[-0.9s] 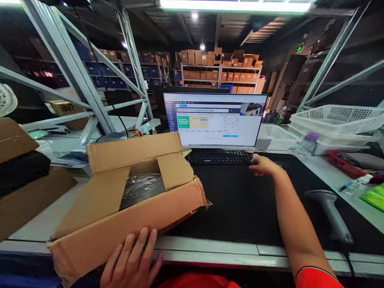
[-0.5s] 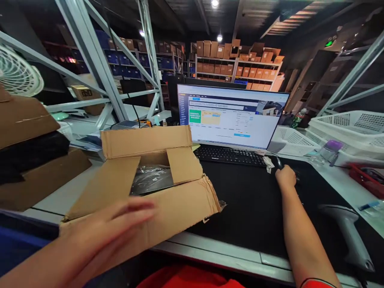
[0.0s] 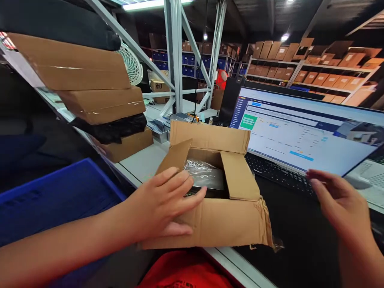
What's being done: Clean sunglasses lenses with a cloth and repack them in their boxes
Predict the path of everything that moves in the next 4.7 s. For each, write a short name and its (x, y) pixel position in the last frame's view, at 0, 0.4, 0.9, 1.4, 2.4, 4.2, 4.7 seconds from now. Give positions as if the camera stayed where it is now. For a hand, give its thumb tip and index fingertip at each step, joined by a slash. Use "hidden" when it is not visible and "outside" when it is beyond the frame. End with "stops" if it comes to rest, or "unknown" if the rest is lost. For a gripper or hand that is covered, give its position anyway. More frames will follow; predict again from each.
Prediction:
brown cardboard shipping box: (207, 188) (209, 191) (214, 185) (217, 188) (216, 192) (129, 141) (158, 138)
clear plastic wrap: (202, 172) (202, 172) (202, 172) (185, 179) hidden (137, 152) hidden
printed grey sunglasses box sleeve: (204, 178) (204, 178) (204, 178) (204, 178) (204, 178) hidden (268, 190)
left hand: (196, 227)/(205, 190) (153, 223)/(157, 168) (153, 207)/(156, 203) (153, 216)/(152, 209) (152, 213)/(154, 197) (147, 162)/(138, 163) (229, 214)/(227, 170)
right hand: (313, 186)/(308, 175) (251, 175)/(245, 173) (261, 202)/(256, 197) (203, 199)/(175, 164) unknown

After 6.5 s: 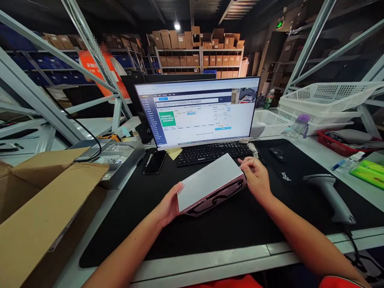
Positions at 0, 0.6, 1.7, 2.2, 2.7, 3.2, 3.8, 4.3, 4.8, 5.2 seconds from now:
printed grey sunglasses box sleeve: (211, 186) (199, 188) (161, 182) (155, 181) (157, 179) (153, 187) (152, 178) stops
silver inner box tray: hidden (232, 173) (226, 177) (228, 176) (224, 176) (224, 213) (219, 210) (219, 210) (219, 210) (222, 211)
bunch of white paper cards: hidden hidden hidden hidden hidden (211, 168) (209, 167) (203, 168) stops
left hand: (184, 182)/(193, 184) (173, 184)/(172, 177) (142, 194)/(129, 161) (162, 195)/(135, 152) (155, 203)/(145, 161) (148, 184)/(134, 171) (161, 184)/(127, 172) (178, 218)/(160, 197) (195, 245)/(192, 212) (196, 240)/(195, 216)
right hand: (243, 163)/(243, 168) (241, 181)/(229, 159) (241, 187)/(235, 161) (242, 183)/(237, 161) (243, 185)/(240, 160) (259, 240)/(252, 265) (218, 177)/(211, 165) (214, 175)/(206, 166) (213, 173)/(206, 169) (212, 166)/(210, 167)

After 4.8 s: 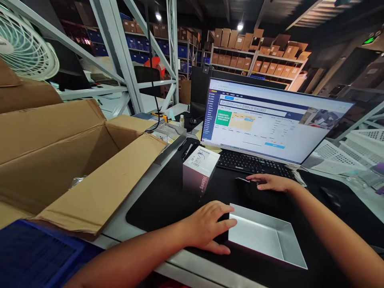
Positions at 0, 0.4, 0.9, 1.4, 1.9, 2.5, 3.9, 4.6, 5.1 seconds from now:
silver inner box tray: (265, 236) (266, 238) (265, 236) (262, 229) (259, 226) (261, 227) (278, 210) (325, 213) (325, 213)
bunch of white paper cards: (247, 180) (248, 178) (274, 171) (263, 219) (257, 226) (261, 226) hidden hidden hidden
black zippered glasses case: (255, 194) (255, 194) (255, 194) (255, 194) (255, 194) (255, 194) (300, 179) (256, 182) (283, 227)
left hand: (230, 258)/(235, 223) (230, 253)/(233, 227) (227, 241)/(231, 228) (229, 228)/(225, 227) (230, 236)/(225, 234) (230, 238)/(227, 236) (245, 206)/(240, 206) (278, 201)/(254, 175) (266, 233)/(271, 199)
right hand: (256, 189)/(245, 180) (255, 181)/(249, 180) (280, 170)/(277, 166) (270, 216)/(254, 199) (277, 227)/(256, 211) (266, 217)/(253, 211) (318, 197)/(310, 173) (286, 234)/(265, 185) (329, 236)/(308, 212)

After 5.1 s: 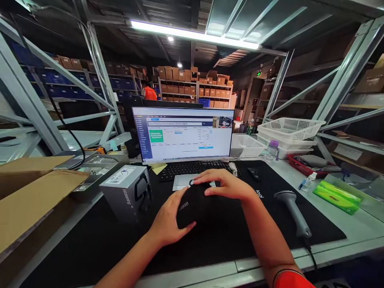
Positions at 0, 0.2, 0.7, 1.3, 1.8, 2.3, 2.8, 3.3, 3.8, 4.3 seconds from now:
black zippered glasses case: (201, 206) (195, 207) (185, 192) (181, 188) (170, 193) (168, 190) (170, 187) (183, 201) (186, 218) (171, 215)
grey pouch with blue drawstring: hidden hidden hidden hidden hidden (166, 180) (173, 183) (186, 193) (213, 164) (186, 201)
left hand: (191, 219)/(187, 188) (190, 222)/(188, 190) (186, 203)/(177, 183) (182, 196)/(174, 181) (167, 182)/(174, 182) (158, 185)/(171, 183) (177, 201)/(173, 189) (192, 214)/(183, 200) (199, 225)/(193, 226) (198, 216)/(179, 180)
right hand: (203, 194)/(194, 184) (205, 190)/(205, 185) (197, 179)/(202, 185) (191, 229)/(187, 225) (172, 261)/(171, 244) (186, 236)/(183, 240) (190, 194)/(176, 183) (194, 198)/(186, 188) (211, 169)/(210, 159) (195, 194)/(183, 192)

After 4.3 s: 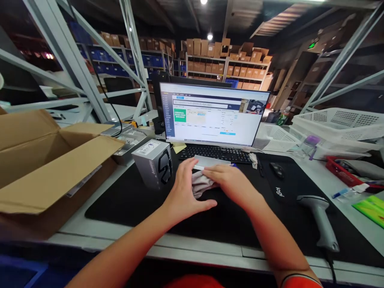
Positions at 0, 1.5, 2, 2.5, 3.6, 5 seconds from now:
grey pouch with blue drawstring: (203, 182) (189, 176) (191, 178) (189, 176) (207, 163) (173, 180)
red-framed sunglasses: hidden (196, 174) (195, 175) (192, 172) hidden (217, 163)
left hand: (213, 199)/(198, 161) (193, 182)/(187, 167) (192, 186)/(191, 170) (188, 178)/(185, 166) (183, 170)/(192, 169) (209, 175)/(212, 159)
right hand: (212, 178)/(200, 174) (202, 177)/(195, 176) (202, 179)/(196, 180) (199, 179)/(196, 177) (219, 163)/(223, 162) (226, 153)/(225, 155)

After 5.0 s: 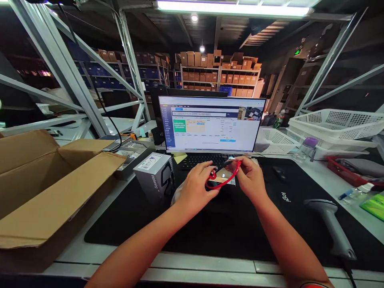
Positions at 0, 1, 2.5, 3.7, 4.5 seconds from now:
grey pouch with blue drawstring: (179, 194) (205, 175) (184, 199) (189, 188) (188, 188)
red-framed sunglasses: (223, 174) (202, 161) (212, 166) (204, 158) (196, 154)
light grey cleaning cloth: (255, 165) (255, 165) (255, 165) (238, 160) (210, 176)
left hand: (215, 186)/(216, 169) (206, 169)/(205, 165) (202, 171)/(205, 162) (195, 165)/(195, 156) (193, 162)/(190, 150)
right hand: (231, 163)/(229, 165) (214, 177)/(210, 169) (259, 154)/(258, 157) (241, 153)/(245, 151) (207, 158)/(213, 159)

